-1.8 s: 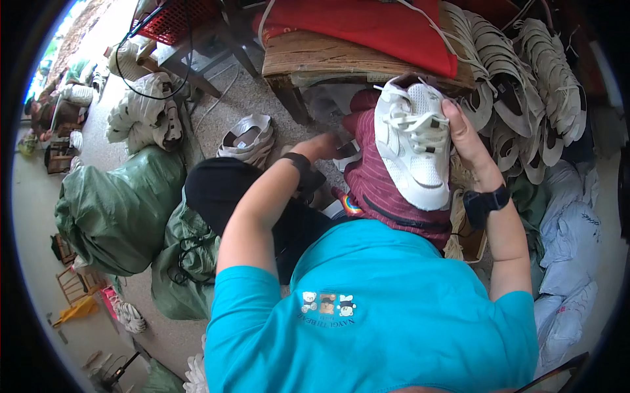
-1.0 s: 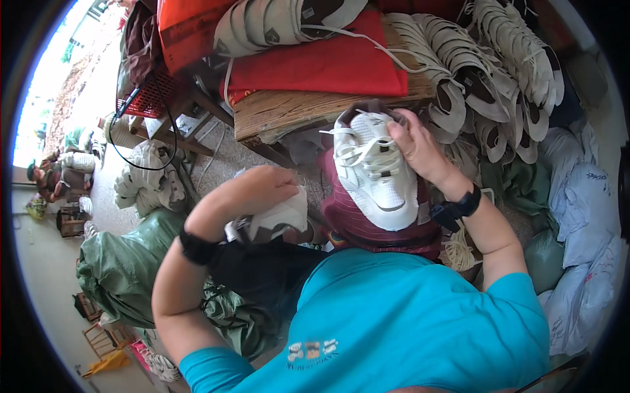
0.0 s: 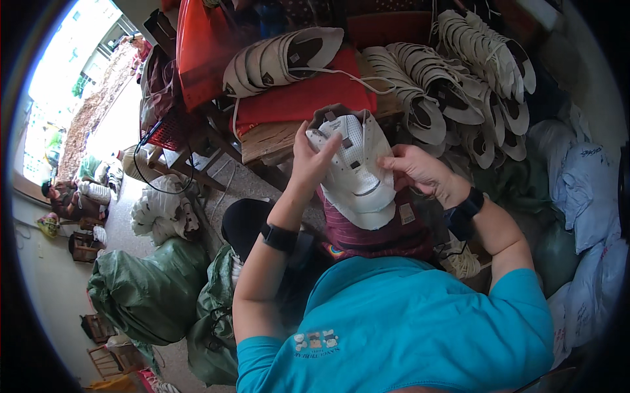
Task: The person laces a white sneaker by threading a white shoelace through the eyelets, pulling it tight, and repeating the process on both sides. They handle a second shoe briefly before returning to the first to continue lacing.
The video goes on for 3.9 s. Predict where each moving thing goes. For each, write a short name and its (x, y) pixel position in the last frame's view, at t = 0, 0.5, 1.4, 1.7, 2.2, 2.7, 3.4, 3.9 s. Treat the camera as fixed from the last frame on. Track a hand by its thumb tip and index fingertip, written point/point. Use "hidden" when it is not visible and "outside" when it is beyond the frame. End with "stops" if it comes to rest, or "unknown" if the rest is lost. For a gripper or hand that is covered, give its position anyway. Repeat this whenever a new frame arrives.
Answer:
white sneaker upper with open eyelet flaps: (352, 162) (364, 160) (360, 173) (362, 173) (357, 169) stops
white shoelace: hidden hidden hidden hidden hidden hidden (405, 182) (402, 196)
left hand: (334, 137)/(306, 123) (350, 138)/(320, 118) (346, 152)/(320, 136) (372, 178)/(323, 142) (350, 212)/(336, 185) (339, 206)/(336, 203) (368, 210)/(376, 202) (376, 215)/(387, 221)
right hand: (381, 161)/(379, 160) (384, 102)/(371, 119) (361, 133)/(366, 124) (355, 135)/(367, 122) (459, 194)/(455, 197) (449, 229)/(452, 235) (409, 192)/(402, 192) (428, 176)/(419, 177)

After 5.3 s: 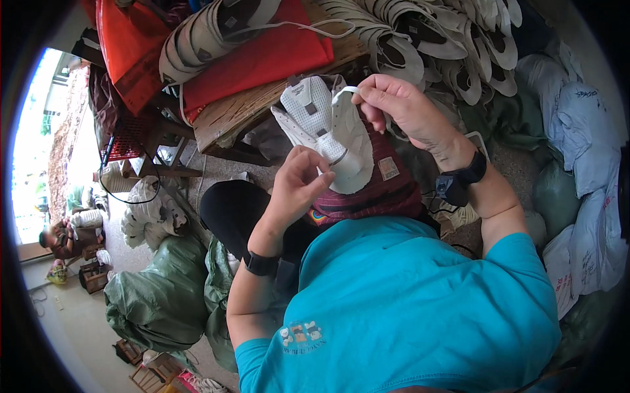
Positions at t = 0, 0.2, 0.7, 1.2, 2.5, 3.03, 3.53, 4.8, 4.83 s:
white shoelace: (345, 92) (342, 113) (336, 123) (336, 128) (336, 128) (332, 126) (334, 127) (253, 188) (255, 190)
left hand: (332, 177)/(327, 173) (346, 190)/(345, 183) (347, 177)/(346, 169) (330, 147)/(322, 130) (333, 148)/(321, 135) (332, 147)/(316, 133) (324, 140)/(318, 138) (186, 245)/(185, 242) (186, 244)/(186, 243)
right hand: (363, 90)/(353, 100) (356, 109)/(348, 113) (346, 124)/(342, 120) (340, 128)/(344, 123) (332, 131)/(335, 127) (331, 131)/(330, 123) (330, 130)/(331, 125) (334, 138)/(328, 127) (336, 138)/(329, 127)

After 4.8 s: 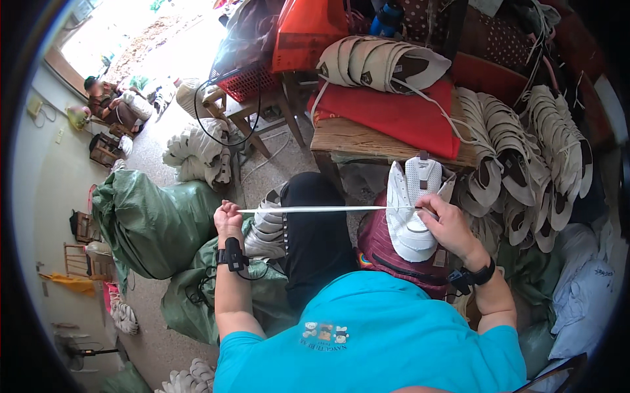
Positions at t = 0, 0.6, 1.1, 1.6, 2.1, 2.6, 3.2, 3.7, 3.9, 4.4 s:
white shoelace: (325, 208) (364, 214) (431, 209) (442, 222) (430, 213) (421, 208) (405, 209) (418, 207) (417, 209) (412, 212)
left hand: (221, 202)/(221, 201) (222, 187)/(223, 181) (375, 190)/(378, 191) (391, 204)/(391, 210) (395, 202)/(392, 209) (401, 203)/(395, 209) (395, 205)/(403, 192) (409, 199)/(404, 190) (407, 201)/(403, 197) (409, 200)/(403, 195)
right hand: (422, 215)/(421, 204) (459, 236)/(457, 232) (508, 239)/(505, 233) (520, 263)/(519, 264) (460, 219)/(457, 209) (439, 213)/(434, 215) (431, 205)/(437, 208) (431, 210)/(435, 194) (430, 211)/(433, 198) (416, 205)/(415, 194)

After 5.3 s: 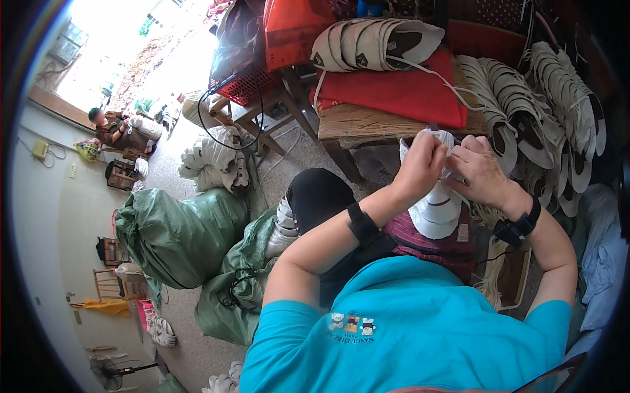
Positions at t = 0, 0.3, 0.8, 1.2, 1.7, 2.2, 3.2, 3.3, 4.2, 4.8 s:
white shoelace: (443, 178) (451, 186) (450, 182) (443, 173) (427, 168) (425, 177) (443, 181) (443, 181) (428, 170) (504, 147)
left hand: (446, 154)/(440, 151) (452, 175)/(452, 171) (448, 176)/(451, 175) (440, 156)/(444, 152) (420, 147)/(417, 131) (426, 153)/(416, 134) (414, 172)/(419, 159) (412, 177)/(421, 166) (425, 166)/(434, 163) (447, 193)/(453, 202)
right hand: (453, 182)/(454, 167) (462, 188)/(463, 172) (456, 182)/(462, 170) (450, 173)/(448, 167) (442, 151)/(435, 147) (430, 159)/(423, 143) (447, 143)/(436, 138) (451, 140)/(440, 136) (431, 163)/(422, 150) unknown

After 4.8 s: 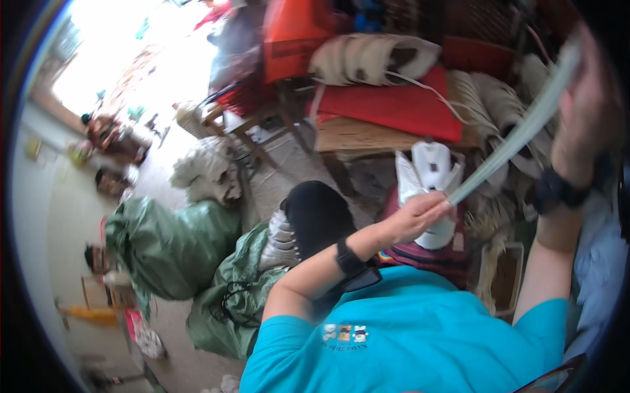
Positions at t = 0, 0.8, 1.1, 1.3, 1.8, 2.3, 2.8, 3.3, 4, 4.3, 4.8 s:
white shoelace: (497, 157) (421, 179) (424, 180) (421, 179) (424, 182) (422, 164) (422, 138) (401, 151) (412, 186) (427, 186) (422, 183)
left hand: (444, 203)/(449, 212) (398, 196)/(394, 191) (400, 190)/(402, 195) (400, 194)/(401, 197) (406, 192)/(406, 191) (375, 145)/(379, 173) (371, 79)/(380, 130) (353, 99)/(384, 135) (218, 162)/(221, 155) (216, 168)/(219, 162) (390, 166)/(396, 167)

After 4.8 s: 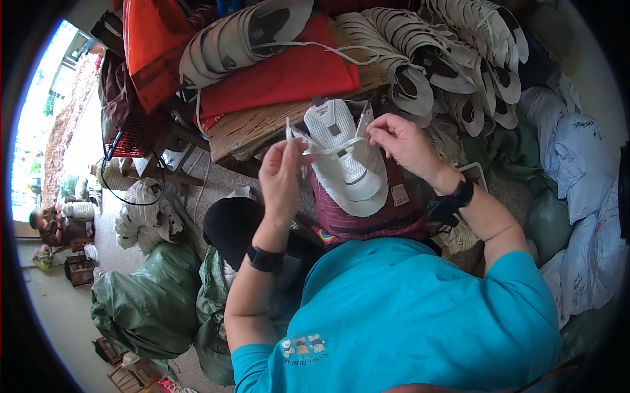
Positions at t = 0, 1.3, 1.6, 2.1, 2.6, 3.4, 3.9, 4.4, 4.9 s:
white shoelace: (335, 148) (349, 149) (343, 147) (346, 149) (347, 147) (351, 149) (345, 138) (336, 145) (336, 152)
left hand: (290, 145)/(299, 143) (324, 157)/(314, 151) (323, 158)/(321, 143) (333, 149)/(324, 149) (334, 127)/(327, 142) (328, 136)/(333, 141) (174, 164)/(179, 161) (318, 167)/(313, 156) (332, 177)/(324, 177)
right hand: (376, 131)/(371, 131) (375, 140)/(364, 128) (372, 139)/(363, 127) (359, 136)/(367, 128) (359, 132)/(366, 129) (314, 99)/(311, 112) (478, 33)/(469, 31) (360, 138)/(351, 124) (354, 148)/(351, 137)

